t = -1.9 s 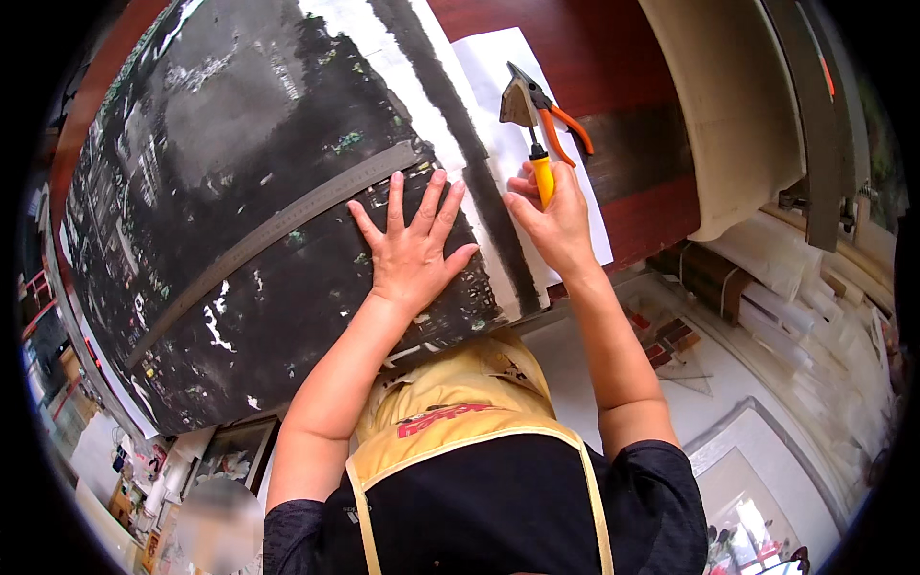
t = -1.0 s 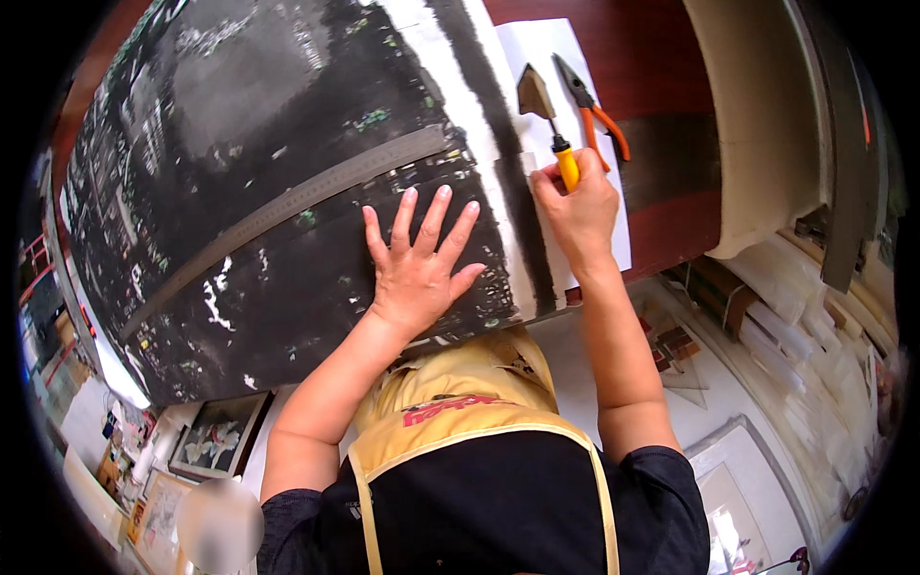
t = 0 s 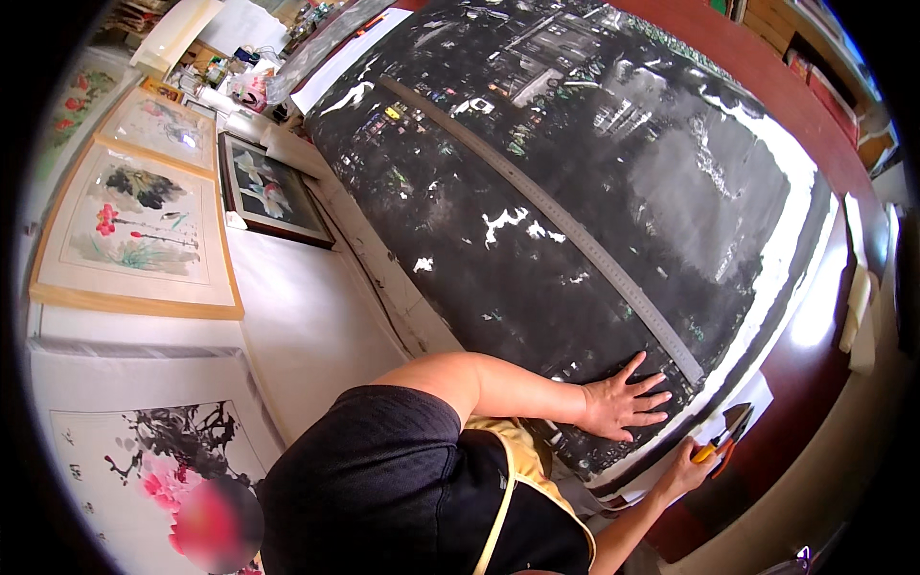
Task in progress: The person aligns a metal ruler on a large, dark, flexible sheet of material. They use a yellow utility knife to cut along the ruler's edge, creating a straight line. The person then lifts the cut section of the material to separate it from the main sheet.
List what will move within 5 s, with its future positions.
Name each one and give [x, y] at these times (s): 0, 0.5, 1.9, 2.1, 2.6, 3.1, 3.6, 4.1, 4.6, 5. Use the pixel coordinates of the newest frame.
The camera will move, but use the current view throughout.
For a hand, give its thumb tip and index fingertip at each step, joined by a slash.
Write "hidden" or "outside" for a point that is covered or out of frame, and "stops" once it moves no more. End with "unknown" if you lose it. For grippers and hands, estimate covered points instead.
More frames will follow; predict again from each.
small corded tacking iron with yellow handle: [716, 443] [720, 433] [711, 433] [709, 434] [710, 455] [685, 451] [688, 448] [691, 452] [708, 459] [689, 442]
left hand: [629, 441]/[664, 417] [635, 433]/[669, 411] [625, 415]/[657, 384] [632, 439]/[669, 414] [625, 434]/[668, 413] [625, 435]/[666, 414] [627, 435]/[665, 413] [663, 419]/[701, 393] [660, 422]/[699, 393] [644, 398]/[690, 372]
right hand: [695, 440]/[698, 447] [699, 431]/[705, 439] [689, 435]/[693, 446] [686, 435]/[692, 446] [687, 457]/[698, 462] [682, 470]/[691, 466] [687, 464]/[692, 464] [690, 468]/[694, 470] [703, 475]/[708, 476] [690, 459]/[695, 461]

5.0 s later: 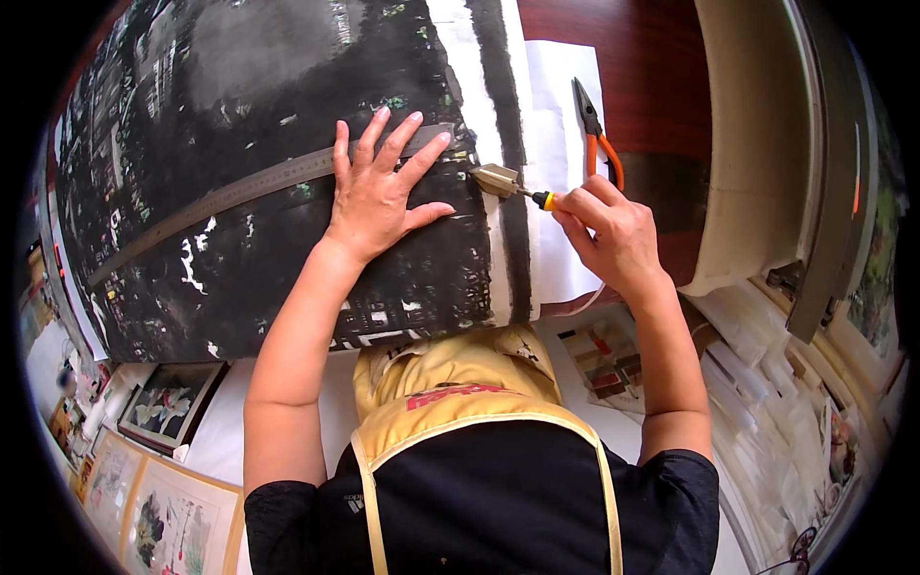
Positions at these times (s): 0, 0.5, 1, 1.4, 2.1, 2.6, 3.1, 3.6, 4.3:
small corded tacking iron with yellow handle: [538, 197] [513, 188] [441, 195] [380, 197] [311, 218] [268, 225] [224, 242] [313, 242] [422, 225]
left hand: [444, 209]/[447, 139] [448, 209]/[445, 136] [374, 269]/[351, 219] [379, 262]/[339, 220] [334, 269]/[305, 236] [300, 283]/[271, 252] [309, 286]/[276, 253] [269, 265]/[238, 227] [286, 266]/[264, 221]
right hand: [563, 210]/[570, 208] [533, 203]/[543, 198] [470, 201]/[478, 195] [405, 205]/[409, 195] [333, 220]/[336, 211] [282, 233]/[285, 224] [238, 244]/[239, 235] [333, 253]/[337, 250] [427, 244]/[440, 248]

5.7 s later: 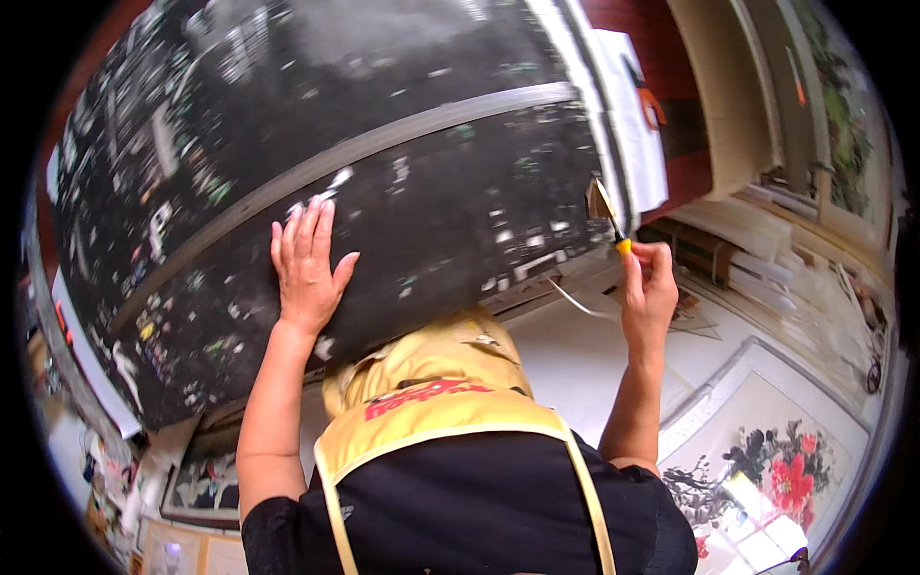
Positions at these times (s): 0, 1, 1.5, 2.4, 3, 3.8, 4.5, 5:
small corded tacking iron with yellow handle: [618, 236] [357, 234] [387, 220] [442, 196] [326, 238] [251, 257] [184, 292] [173, 302]
left hand: [350, 253]/[328, 205] [287, 285]/[257, 242] [325, 268]/[300, 218] [343, 249]/[326, 198] [273, 312]/[246, 272] [257, 331]/[227, 297] [221, 343]/[182, 317] [197, 345]/[162, 325]
right hand: [627, 249]/[631, 249] [372, 247]/[378, 247] [397, 235]/[409, 236] [458, 208]/[471, 212] [341, 250]/[345, 242] [262, 263]/[264, 256] [192, 295]/[192, 287] [179, 305]/[178, 297]

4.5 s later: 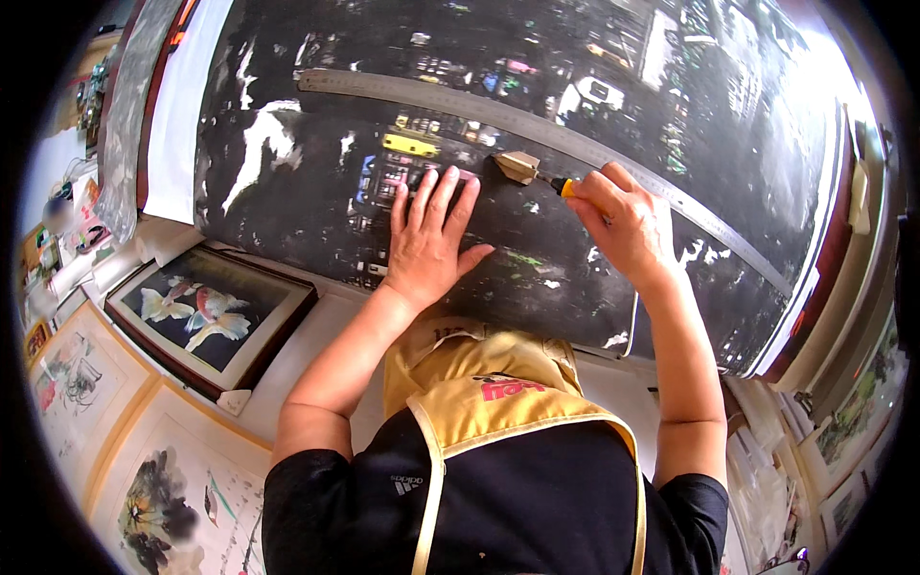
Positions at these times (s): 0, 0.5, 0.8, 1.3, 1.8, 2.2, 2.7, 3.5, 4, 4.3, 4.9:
small corded tacking iron with yellow handle: [556, 183] [516, 169] [563, 144] [551, 177] [451, 142] [398, 130] [335, 119] [269, 108] [237, 106] [224, 106] [262, 86]
left hand: [487, 246]/[475, 182] [441, 218]/[420, 157] [439, 214]/[420, 155] [440, 207]/[434, 151] [382, 195]/[367, 137] [355, 188]/[337, 132] [320, 179]/[291, 130] [265, 163]/[240, 128] [248, 156]/[221, 127] stops
right hand: [574, 201]/[585, 196] [534, 185]/[547, 180] [579, 170]/[587, 164] [571, 196]/[577, 191] [469, 156]/[479, 152] [420, 142]/[424, 136] [349, 127]/[359, 120] [281, 112]/[286, 105] [247, 106]/[250, 100] [233, 105]/[235, 99] [268, 92]/[273, 83]

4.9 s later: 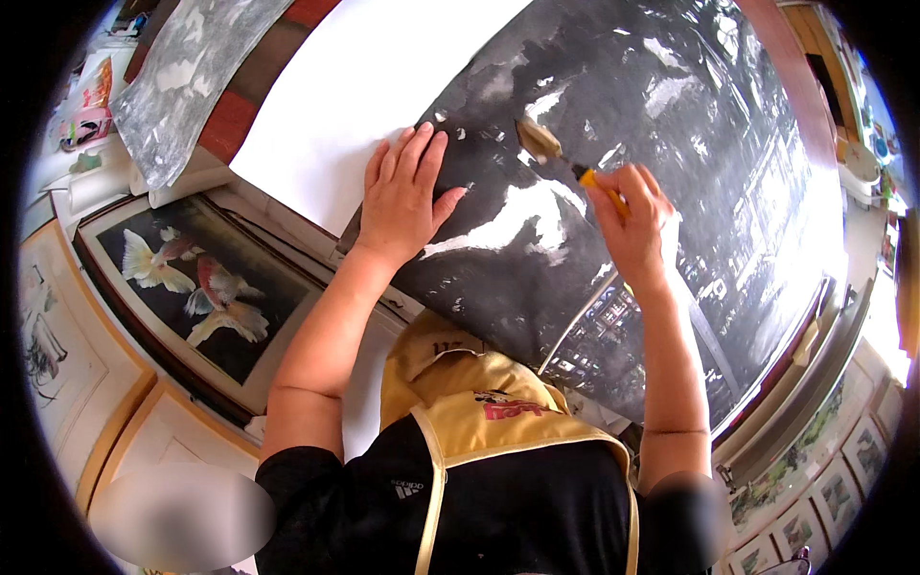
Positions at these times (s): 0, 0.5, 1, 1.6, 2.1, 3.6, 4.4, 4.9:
small corded tacking iron with yellow handle: [578, 170] [601, 238] [650, 306] [677, 346] [677, 347] [688, 357] [670, 313] [639, 265]
right hand: [589, 189]/[600, 186] [609, 254]/[616, 253] [655, 320]/[661, 319] [679, 360]/[684, 359] [675, 358]/[680, 359] [688, 367]/[693, 366] [673, 324]/[678, 321] [645, 275]/[653, 271]

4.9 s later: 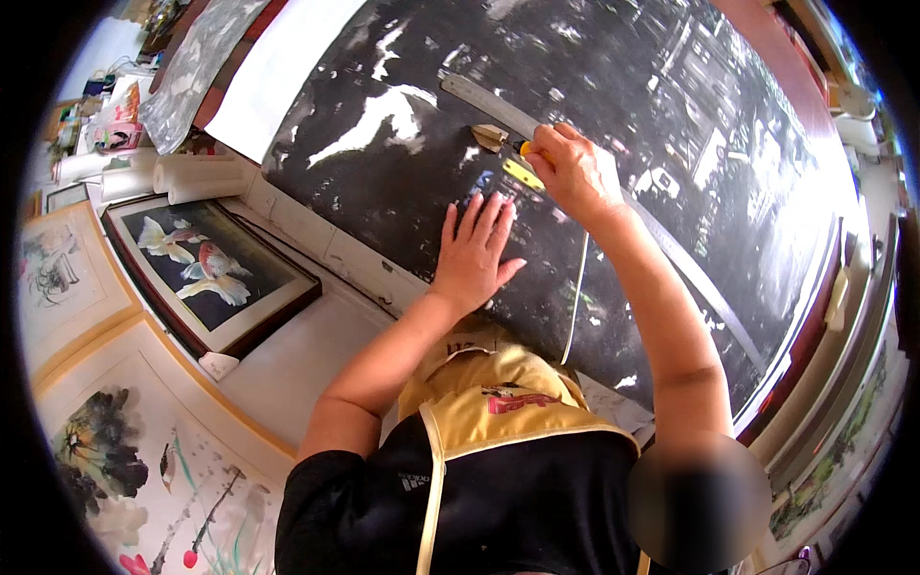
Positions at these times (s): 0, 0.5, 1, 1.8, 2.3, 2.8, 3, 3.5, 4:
small corded tacking iron with yellow handle: [517, 145] [431, 96] [353, 58] [702, 296] [677, 296] [650, 271] [679, 312] [703, 337] [714, 352]
left hand: [519, 261]/[511, 206] [529, 267]/[518, 208] [518, 262]/[508, 213] [591, 281]/[599, 235] [604, 264]/[615, 225] [600, 253]/[603, 225] [606, 263]/[614, 225] [648, 313]/[666, 283] [659, 324]/[682, 296]
right hand: [529, 155]/[540, 151] [442, 99]/[453, 93] [358, 56]/[367, 52] [710, 312]/[716, 308] [681, 307]/[686, 307] [660, 288]/[667, 287] [684, 322]/[688, 322] [704, 349]/[708, 352] [713, 361]/[717, 365]

